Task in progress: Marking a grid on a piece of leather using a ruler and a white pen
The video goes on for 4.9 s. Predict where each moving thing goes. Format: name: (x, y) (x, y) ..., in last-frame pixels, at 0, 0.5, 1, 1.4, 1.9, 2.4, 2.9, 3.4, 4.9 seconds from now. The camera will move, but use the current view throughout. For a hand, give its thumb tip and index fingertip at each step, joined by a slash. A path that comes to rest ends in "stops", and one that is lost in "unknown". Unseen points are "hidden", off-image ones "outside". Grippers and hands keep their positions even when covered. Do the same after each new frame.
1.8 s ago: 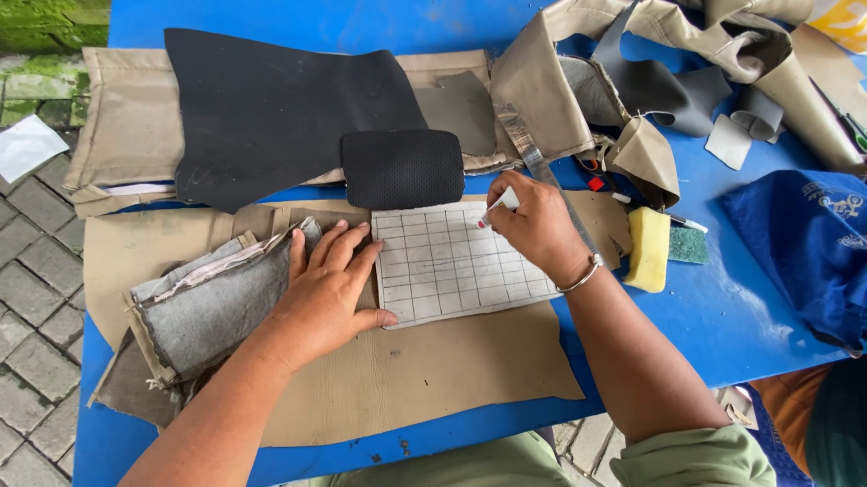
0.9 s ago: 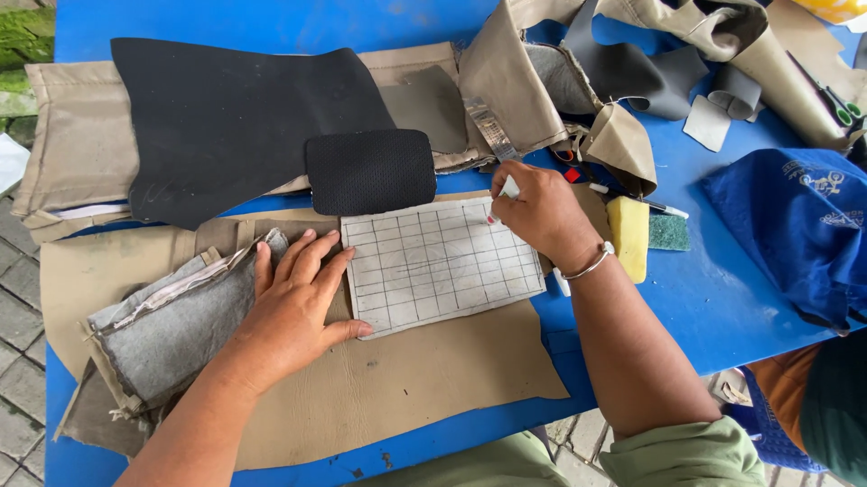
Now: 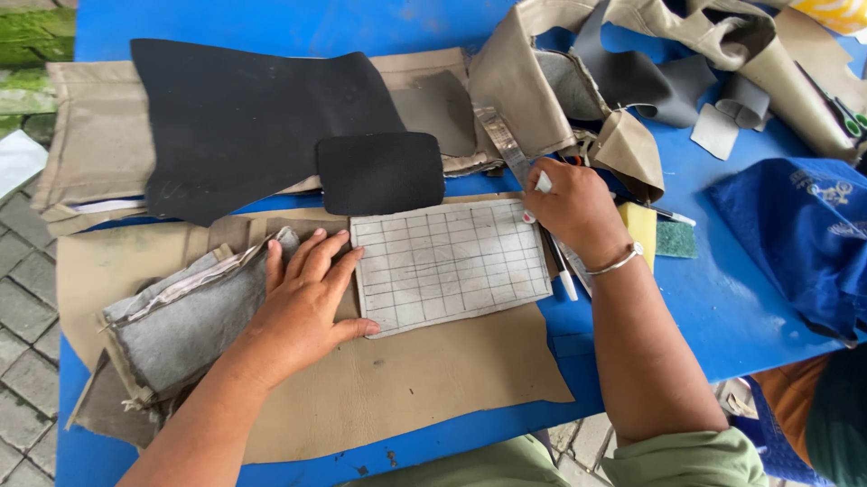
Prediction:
small white tube with red tip: (540, 187) (397, 207) (386, 209) (412, 202) (448, 197) (491, 196) (513, 194) (534, 190) (385, 194)
left hand: (376, 331)/(358, 253) (381, 331)/(359, 253) (382, 331)/(358, 253) (380, 330)/(358, 252) (378, 328)/(358, 252) (379, 328)/(359, 253) (380, 328)/(359, 254) (376, 331)/(359, 253) (384, 294)/(356, 254)
right hand: (531, 195)/(531, 187) (384, 221)/(375, 210) (378, 220)/(373, 216) (408, 212)/(399, 209) (442, 210)/(436, 202) (481, 206)/(477, 197) (501, 206)/(497, 196) (527, 199)/(521, 194) (382, 202)/(373, 198)

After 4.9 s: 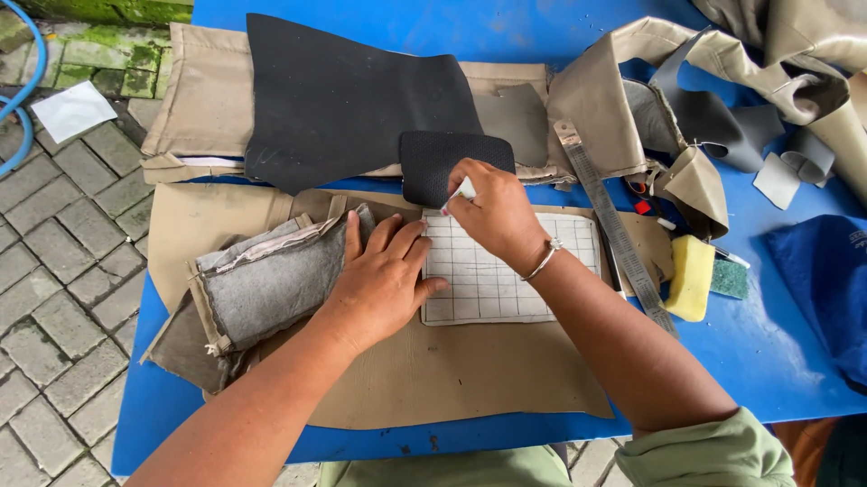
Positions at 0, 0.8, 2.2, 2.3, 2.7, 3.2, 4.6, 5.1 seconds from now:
small white tube with red tip: (462, 191) (504, 197) (582, 202) (576, 203) (594, 207) (605, 206) (612, 209) (578, 259)
white grid-marked leather piece: (508, 269) (508, 269) (508, 269) (508, 269) (508, 269) (508, 269) (488, 262) (465, 251)
left hand: (446, 285)/(424, 244) (440, 275)/(432, 229) (442, 278)/(432, 229) (442, 277)/(432, 228) (441, 279)/(432, 230) (440, 280)/(432, 229) (409, 259)/(419, 229) (538, 372)/(537, 311)
right hand: (458, 199)/(451, 194) (497, 203)/(492, 195) (565, 215)/(566, 205) (558, 215)/(559, 206) (578, 216)/(579, 207) (587, 213)/(589, 206) (592, 217)/(589, 209) (569, 269)/(552, 260)

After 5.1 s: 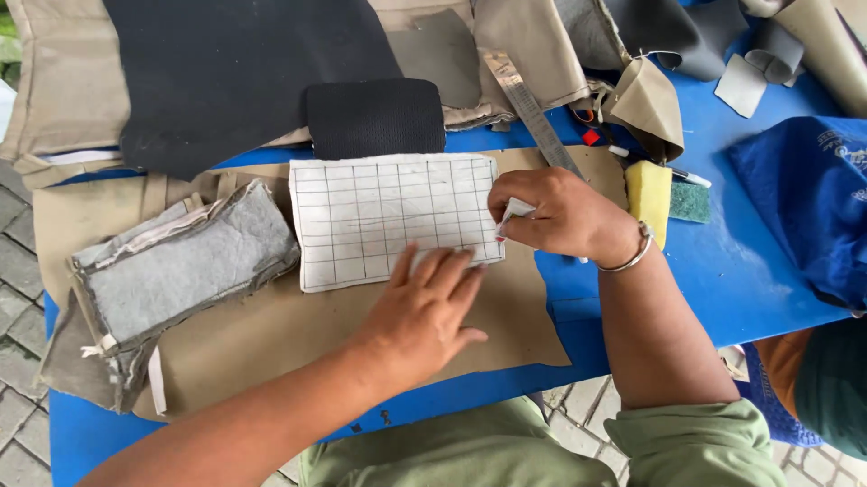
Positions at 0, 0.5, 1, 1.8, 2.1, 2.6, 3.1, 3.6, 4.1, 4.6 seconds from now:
small white tube with red tip: (515, 211) (524, 208) (523, 197) (522, 159) (521, 156) (521, 159) (513, 163) (512, 183) (528, 234) (512, 154)
left hand: (487, 335)/(482, 272) (508, 319)/(494, 262) (505, 314)/(496, 261) (504, 317)/(497, 258) (505, 317)/(497, 258) (495, 271)/(477, 235) (471, 251)/(466, 202) (470, 232)/(466, 184) (470, 234)/(465, 178) (466, 225)/(461, 181)
right hand: (508, 223)/(487, 216) (517, 219)/(494, 214) (508, 207)/(498, 203) (507, 161)/(504, 157) (506, 159)/(507, 154) (513, 159)/(507, 157) (510, 169)/(502, 165) (507, 192)/(502, 190) (523, 237)/(512, 235) (500, 161)/(496, 151)

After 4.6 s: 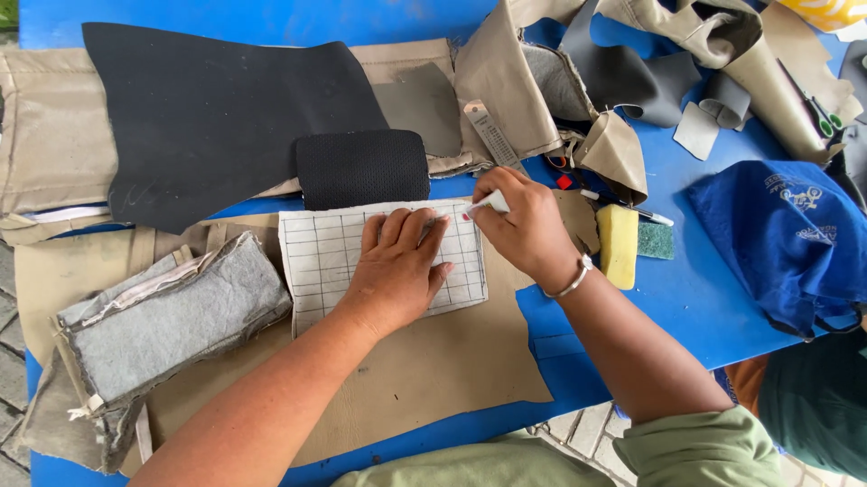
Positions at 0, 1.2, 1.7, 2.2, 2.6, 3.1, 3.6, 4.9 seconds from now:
small white tube with red tip: (492, 203) (487, 264) (490, 262) (449, 189) (456, 198) (461, 244) (462, 275) (432, 234)
left hand: (450, 266)/(444, 223) (448, 267)/(443, 218) (436, 256)/(434, 216) (420, 272)/(417, 227) (423, 274)/(420, 226) (421, 271)/(420, 227) (398, 272)/(414, 214) (398, 273)/(395, 222)
right hand: (481, 208)/(477, 200) (479, 265)/(472, 262) (480, 266)/(473, 258) (440, 194)/(437, 184) (450, 205)/(445, 196) (457, 249)/(448, 243) (454, 282)/(446, 278) (428, 239)/(418, 237)

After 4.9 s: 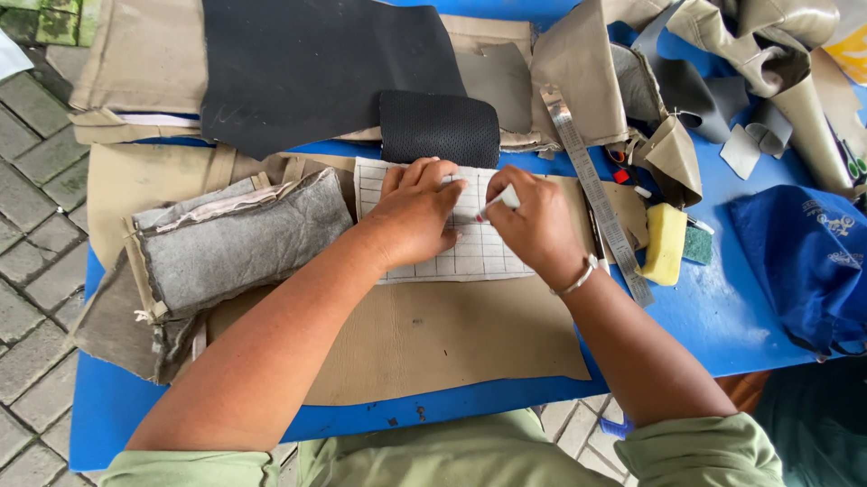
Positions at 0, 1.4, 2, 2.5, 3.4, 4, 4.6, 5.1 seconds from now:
small white tube with red tip: (504, 200) (486, 165) (475, 187) (479, 229) (486, 262) (460, 165) (457, 221) (469, 255)
left hand: (459, 236)/(461, 188) (418, 239)/(419, 185) (426, 246)/(423, 194) (424, 246)/(425, 195) (411, 226)/(416, 194) stops
right hand: (498, 205)/(489, 201) (482, 168)/(475, 159) (473, 197)/(468, 193) (477, 235)/(468, 229) (483, 270)/(472, 262) (456, 173)/(450, 169) (458, 227)/(451, 222) (465, 254)/(453, 254)

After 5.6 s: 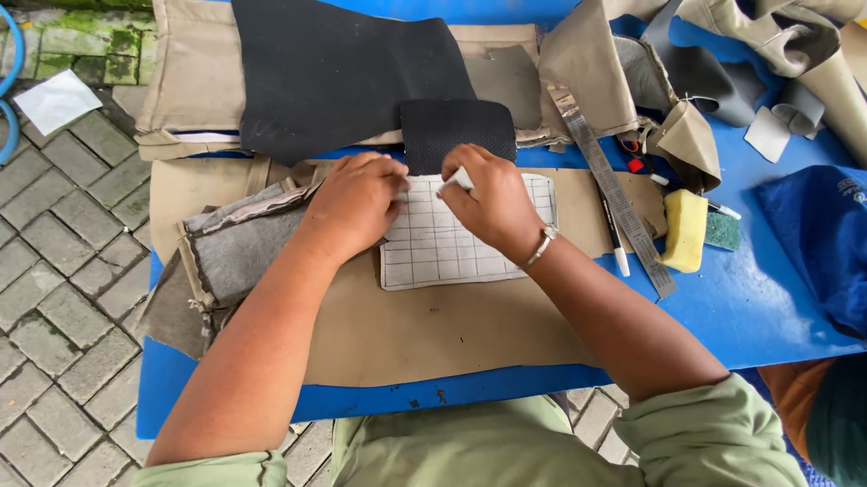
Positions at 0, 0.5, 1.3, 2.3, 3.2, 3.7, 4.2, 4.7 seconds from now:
small white tube with red tip: (458, 180) (442, 183) (448, 273) (420, 189) (427, 277) (416, 181) (395, 176) (394, 194)
left hand: (401, 208)/(402, 191) (397, 212)/(401, 194) (398, 211)/(400, 193) (397, 219)/(391, 198) (392, 214)/(393, 193) (374, 199)/(374, 190) (382, 199)/(373, 191) (384, 200)/(377, 192)
right hand: (456, 182)/(445, 176) (443, 192)/(434, 190) (444, 276)/(437, 272) (418, 198)/(413, 193) (421, 281)/(414, 272) (409, 187)/(401, 181) (393, 185)/(385, 178) (390, 200)/(381, 194)

